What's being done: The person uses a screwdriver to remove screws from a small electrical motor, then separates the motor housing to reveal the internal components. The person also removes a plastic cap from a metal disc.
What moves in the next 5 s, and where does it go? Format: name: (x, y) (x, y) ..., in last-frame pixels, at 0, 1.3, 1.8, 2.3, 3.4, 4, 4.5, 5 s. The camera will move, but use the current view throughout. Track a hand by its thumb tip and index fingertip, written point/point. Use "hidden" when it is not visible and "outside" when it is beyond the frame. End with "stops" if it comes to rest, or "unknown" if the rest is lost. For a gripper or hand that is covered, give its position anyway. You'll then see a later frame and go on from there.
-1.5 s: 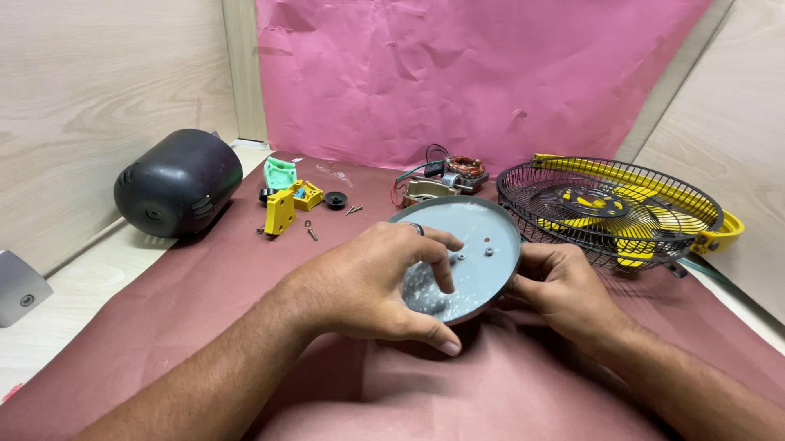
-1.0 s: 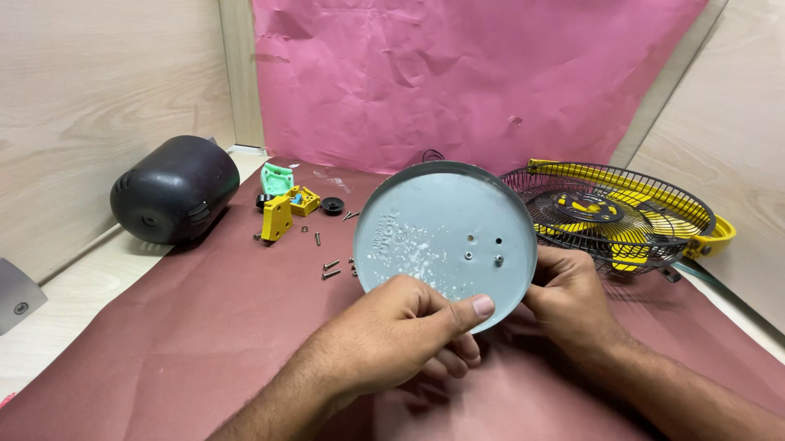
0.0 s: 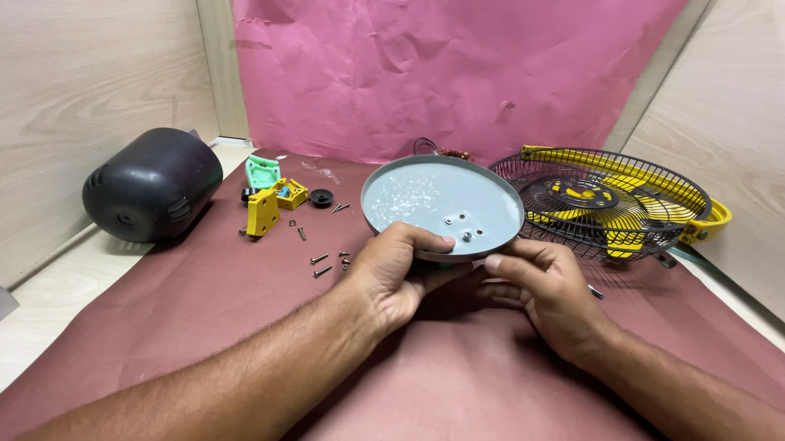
round grey metal disc: (442, 206) (428, 202) (421, 197) (398, 190) (407, 195) (408, 200) (408, 202) (415, 205)
black-handled screwdriver: (594, 290) hidden (559, 257) (581, 146) (508, 121) (499, 136) stops
left hand: (450, 239)/(456, 221) (424, 240)/(418, 225) (420, 234)/(411, 221) (398, 218)/(401, 205) (410, 234)/(408, 217) (409, 240)/(408, 226) (408, 241)/(405, 228) (411, 244)/(409, 235)
right hand: (493, 260)/(472, 253) (504, 249)/(512, 245) (537, 241)/(546, 211) (597, 147)/(679, 69) (510, 120)/(580, 22) (495, 130)/(563, 27) (491, 137)/(546, 22) (476, 113)/(544, 20)

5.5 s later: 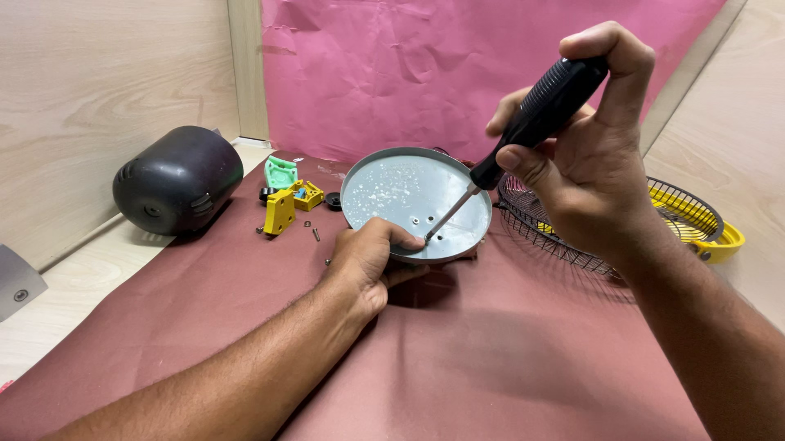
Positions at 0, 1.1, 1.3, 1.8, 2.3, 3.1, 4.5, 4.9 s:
round grey metal disc: (416, 205) (409, 195) (407, 197) (415, 202) (417, 202) (406, 202) (409, 200) (397, 194)
black-handled screwdriver: (512, 147) (523, 152) (520, 159) (520, 150) (529, 145) (529, 158) (521, 171) (504, 173)
left hand: (412, 240)/(413, 233) (407, 231)/(410, 228) (407, 232)/(407, 227) (411, 233)/(412, 228) (413, 236)/(413, 230) (404, 232)/(406, 223) (406, 233)/(404, 228) (398, 226)/(397, 219)
right hand: (498, 146)/(574, 61) (520, 118)/(572, 66) (507, 128)/(564, 81) (525, 155)/(577, 76) (557, 155)/(600, 74) (575, 166)/(583, 109) (510, 127)/(562, 97) (510, 159)/(548, 86)

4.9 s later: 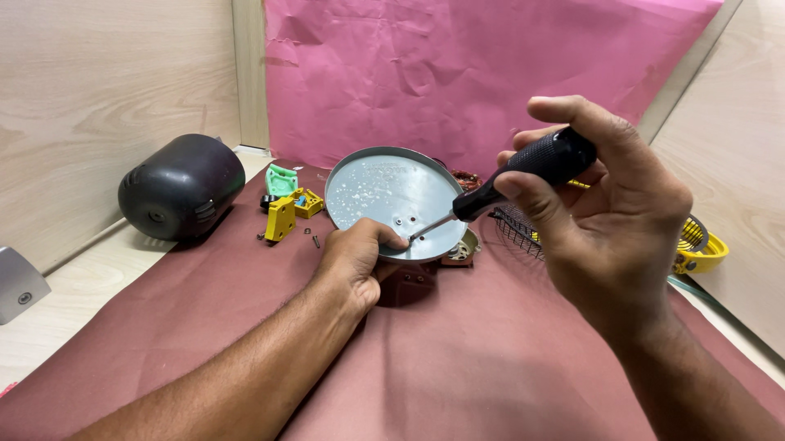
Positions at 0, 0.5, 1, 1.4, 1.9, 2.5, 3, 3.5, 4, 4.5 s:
round grey metal disc: (396, 205) (393, 205) (417, 214) (424, 213) (414, 214) (403, 191) (383, 181) (381, 181) (386, 186) (383, 164)
black-handled screwdriver: (498, 189) (509, 182) (514, 210) (518, 191) (508, 216) (523, 199) (511, 240) (501, 253) (503, 247) (527, 262)
left hand: (397, 236)/(396, 229) (392, 238)/(393, 232) (413, 247)/(410, 238) (417, 250)/(416, 241) (410, 247)/(410, 237) (398, 236)/(395, 221) (384, 227)/(377, 214) (383, 225)/(379, 217) (386, 229)/(380, 220) (388, 214)/(376, 192)
right hand: (504, 175)/(540, 109) (543, 165)/(556, 118) (665, 113)/(617, 195) (614, 96)/(567, 125) (624, 148)/(602, 200) (608, 123)/(570, 169) (554, 255)/(548, 227) (551, 298)/(523, 248) (559, 277)/(513, 256) (570, 297)/(548, 243)

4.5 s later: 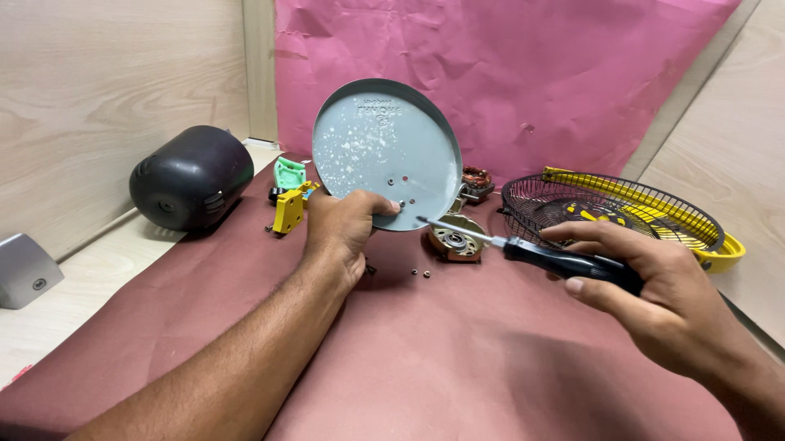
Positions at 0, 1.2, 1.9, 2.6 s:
round grey metal disc: (386, 154) (441, 153) (473, 198) (450, 232)
black-handled screwdriver: (530, 252) (488, 264) (488, 264) (534, 278)
left hand: (391, 205)/(378, 183) (407, 194)/(417, 184) (427, 203)/(446, 215) (414, 216)/(418, 229)
right hand: (572, 287)/(551, 234) (469, 198)/(449, 197) (466, 253)/(463, 232) (535, 292)/(525, 270)

